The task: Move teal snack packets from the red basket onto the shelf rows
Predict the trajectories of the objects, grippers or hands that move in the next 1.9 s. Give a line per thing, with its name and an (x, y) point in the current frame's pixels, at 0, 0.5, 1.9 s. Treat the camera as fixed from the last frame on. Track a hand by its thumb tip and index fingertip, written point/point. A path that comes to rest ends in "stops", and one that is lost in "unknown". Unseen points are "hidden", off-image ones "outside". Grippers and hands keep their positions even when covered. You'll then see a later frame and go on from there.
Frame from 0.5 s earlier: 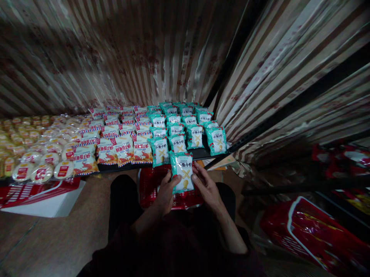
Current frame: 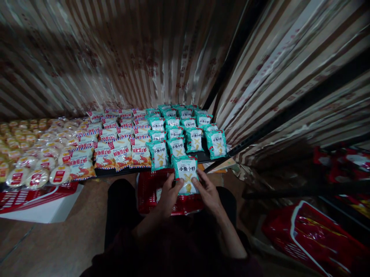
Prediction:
teal snack packet: (186, 175) (192, 168) (211, 161)
left hand: (184, 179)/(184, 173) (187, 172)/(186, 167) (204, 172)/(200, 164)
right hand: (192, 178)/(192, 167) (201, 179)/(199, 168) (216, 168)/(215, 161)

